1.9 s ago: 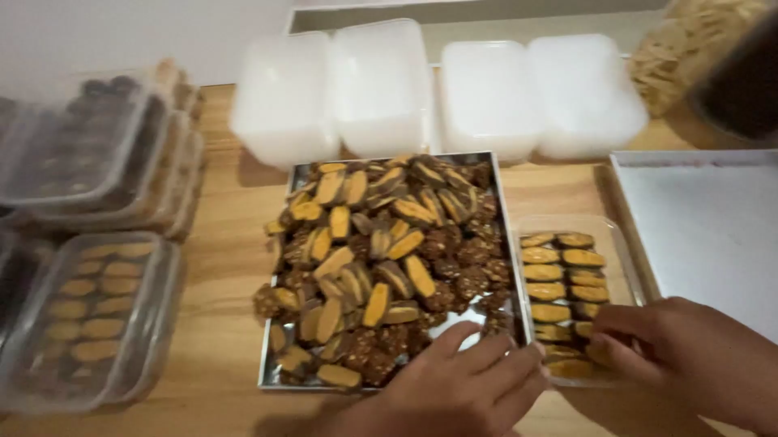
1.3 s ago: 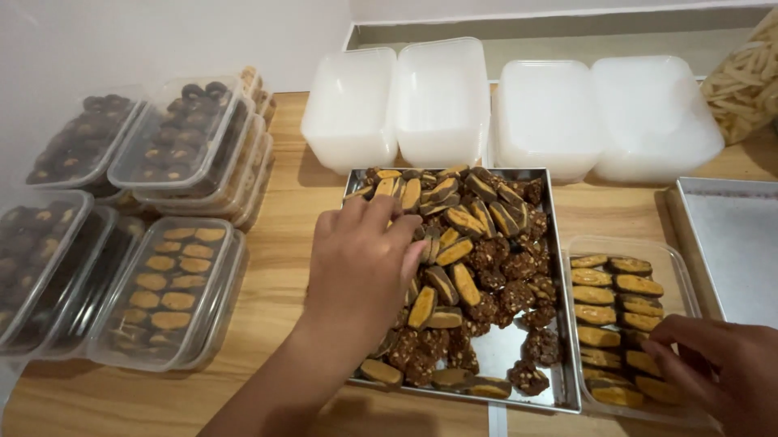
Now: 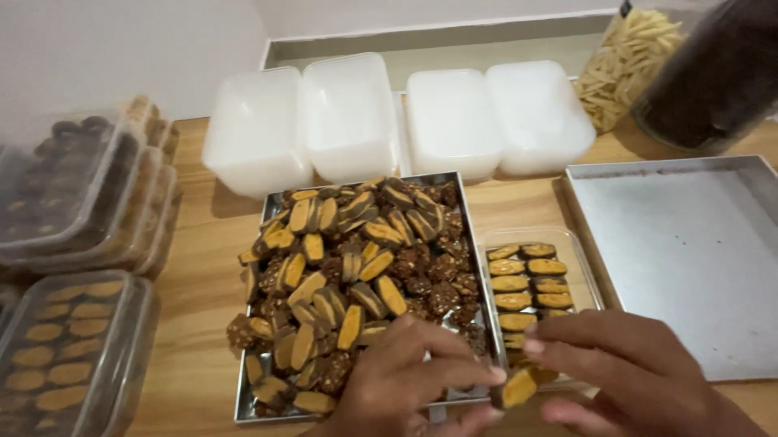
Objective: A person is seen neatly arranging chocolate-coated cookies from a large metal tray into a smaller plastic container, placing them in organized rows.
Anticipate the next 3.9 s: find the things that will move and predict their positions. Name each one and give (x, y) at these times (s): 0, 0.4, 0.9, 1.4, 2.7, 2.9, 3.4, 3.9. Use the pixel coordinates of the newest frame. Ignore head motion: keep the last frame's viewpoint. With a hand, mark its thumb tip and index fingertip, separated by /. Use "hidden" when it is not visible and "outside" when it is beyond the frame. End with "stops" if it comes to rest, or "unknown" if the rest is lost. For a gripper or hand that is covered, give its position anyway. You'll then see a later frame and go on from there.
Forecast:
chocolate-edged yellow cookie: (520, 387) (557, 337) (575, 358) (575, 366) (589, 373) stops
left hand: (501, 409)/(498, 373) (518, 413)/(516, 342) (521, 428)/(522, 390) (520, 425)/(526, 384) (522, 404)/(530, 385) (473, 375)/(468, 325) (315, 368)/(298, 322) (323, 368)/(304, 343)
right hand: (543, 416)/(530, 345) (561, 355)/(552, 330) (598, 371)/(573, 352) (591, 377)/(590, 375) (561, 322)/(581, 325) (557, 318)/(568, 319) (561, 312)/(567, 314) (562, 311)/(567, 311)

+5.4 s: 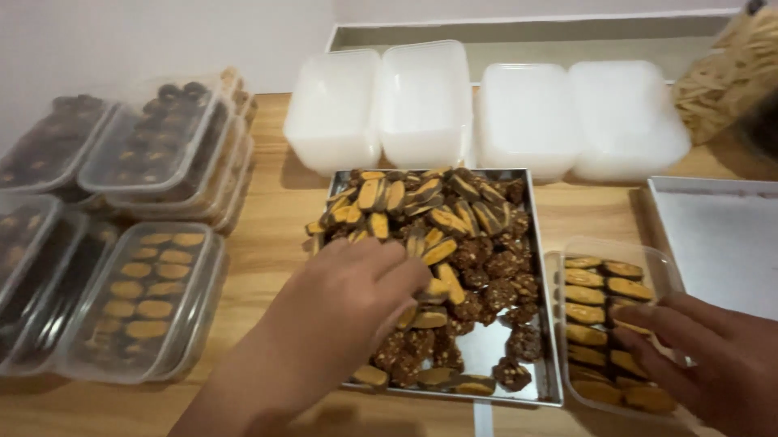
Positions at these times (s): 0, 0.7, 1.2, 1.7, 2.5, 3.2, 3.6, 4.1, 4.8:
chocolate-edged yellow cookie: hidden (576, 395) (598, 358) stops
chocolate-edged yellow cookie: (450, 283) (450, 283) (450, 283) (450, 283) (450, 283) (498, 312) (544, 339) (562, 375) (637, 361)
left hand: (406, 291)/(411, 290) (538, 388)/(559, 391) (518, 327)/(515, 314) (515, 313)/(490, 300) (374, 292)/(424, 266) (390, 273)/(421, 273) (532, 333)/(519, 328) (552, 369)/(549, 372) (541, 350)/(536, 352)
right hand: (628, 343)/(618, 313) (583, 414)/(576, 374) (600, 375)/(595, 353) (600, 367)/(582, 358) (625, 363)/(595, 343) (623, 353)/(600, 334) (579, 384)/(581, 346) (558, 390)/(567, 363) (650, 375)/(647, 370)

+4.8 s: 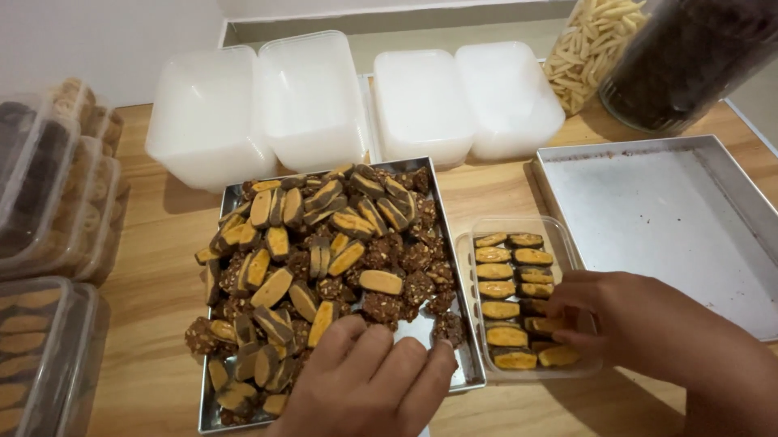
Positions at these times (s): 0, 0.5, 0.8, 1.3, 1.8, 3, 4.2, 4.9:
chocolate-edged yellow cookie: (271, 288) (271, 288) (271, 288) (271, 288) hidden (355, 324) (513, 293) (504, 304)
left hand: (446, 347)/(442, 351) (450, 343)/(430, 357) (456, 347)/(422, 347) (281, 280)/(257, 286) (302, 287)/(274, 280) (355, 321)/(355, 304) (470, 378)/(459, 321) (383, 308)/(372, 283)
right hand: (557, 336)/(555, 332) (555, 336)/(548, 334) (553, 330)/(549, 333) (551, 311)/(545, 310) (552, 287)/(547, 286) (538, 289)/(539, 286) (519, 312)/(517, 294) (515, 316)/(506, 299)

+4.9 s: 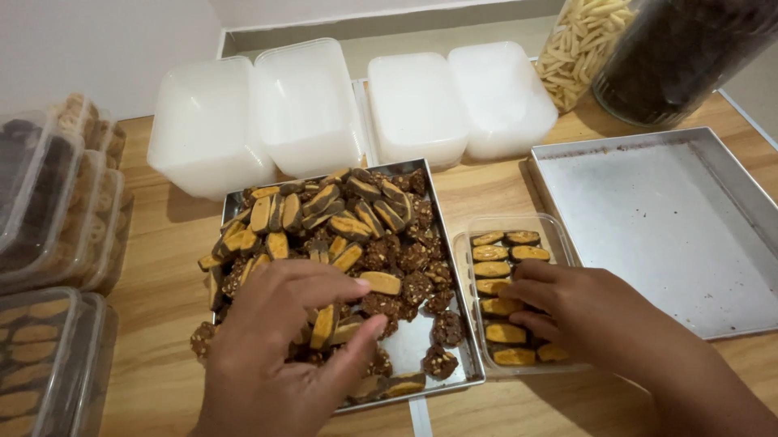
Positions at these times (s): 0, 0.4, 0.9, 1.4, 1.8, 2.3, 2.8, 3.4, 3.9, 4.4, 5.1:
chocolate-edged yellow cookie: (346, 257) (346, 257) (346, 257) (346, 260) (351, 264) (442, 331) (502, 300) (547, 311) (543, 313) hidden hidden
left hand: (377, 316)/(365, 292) (370, 302)/(353, 277) (352, 288)/(329, 271) (349, 283)/(326, 263) (337, 275)/(335, 261) (425, 338)/(425, 326) (465, 359)/(455, 321) (457, 356)/(454, 325) (460, 354)/(451, 330) (460, 352)/(450, 331) (399, 310)/(380, 287)
right hand: (513, 318)/(505, 301) (516, 318)/(509, 313) (529, 313)/(509, 302) (526, 309)/(507, 302) (521, 306)/(501, 291) (481, 346)/(481, 315) (517, 310)/(508, 285) (561, 322)/(550, 309) (558, 319)/(541, 311) (514, 317)/(499, 302) (523, 320)/(494, 306)

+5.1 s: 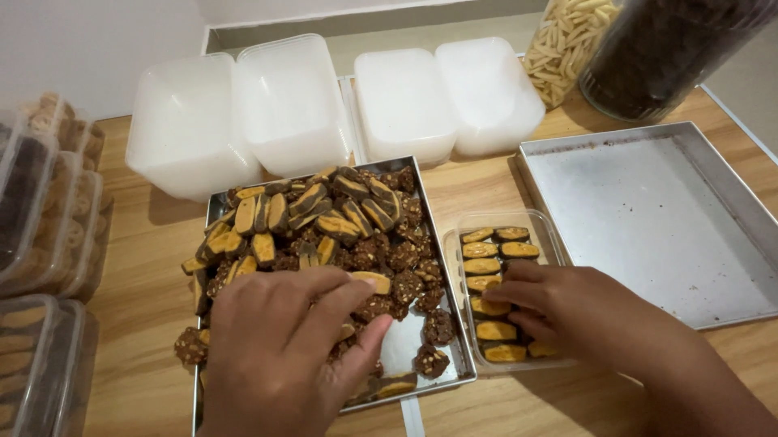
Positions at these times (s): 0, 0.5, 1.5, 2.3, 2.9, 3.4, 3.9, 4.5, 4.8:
left hand: (387, 311)/(367, 288) (394, 316)/(372, 297) (402, 315)/(380, 301) (400, 316)/(380, 304) (400, 319)/(379, 304) (400, 317)/(380, 306) (403, 320)/(379, 303) (335, 295)/(312, 262) (331, 351)/(317, 296)
right hand: (513, 316)/(484, 303) (520, 288)/(507, 273) (509, 307)/(492, 290) (499, 309)/(492, 298) (495, 309)/(481, 312) (524, 317)/(521, 311) (520, 314)/(520, 307) (528, 291)/(519, 284) (531, 288)/(520, 276)

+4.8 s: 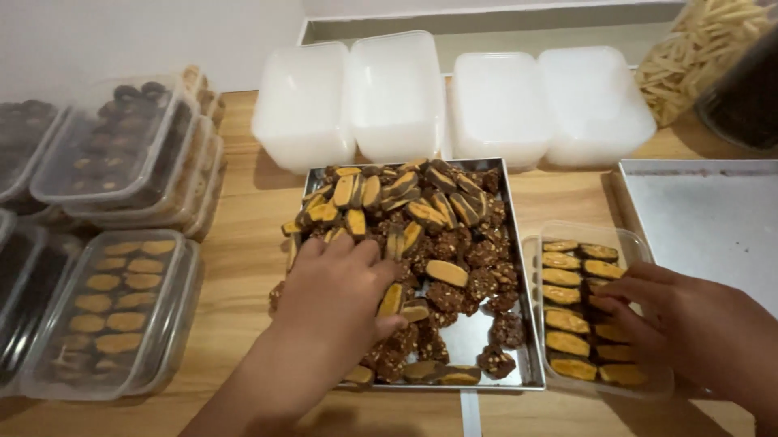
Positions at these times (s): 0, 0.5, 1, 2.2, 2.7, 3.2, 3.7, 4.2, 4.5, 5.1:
chocolate-edged yellow cookie: (390, 300) (392, 303) (417, 302) (581, 290) (571, 295) stops
chocolate-edged yellow cookie: (446, 273) (446, 273) (446, 273) (446, 273) (446, 273) (446, 273) (451, 271) (456, 265) (478, 272) (527, 340)
left hand: (400, 327)/(395, 274) (402, 329)/(382, 296) (401, 327)/(406, 296) (525, 340)/(529, 290) (489, 313)/(488, 278) (444, 294)/(448, 264) (400, 282)/(429, 257) (409, 272)/(428, 262) (461, 282)/(451, 269) (513, 345)/(514, 329)
right hand: (612, 308)/(599, 295) (609, 305)/(599, 287) (611, 293)/(608, 269) (595, 306)/(588, 292) (582, 308)/(574, 296) (599, 306)/(571, 295) (601, 302)/(576, 282) (596, 303)/(578, 287) (581, 303)/(574, 283) (558, 345)/(544, 317)

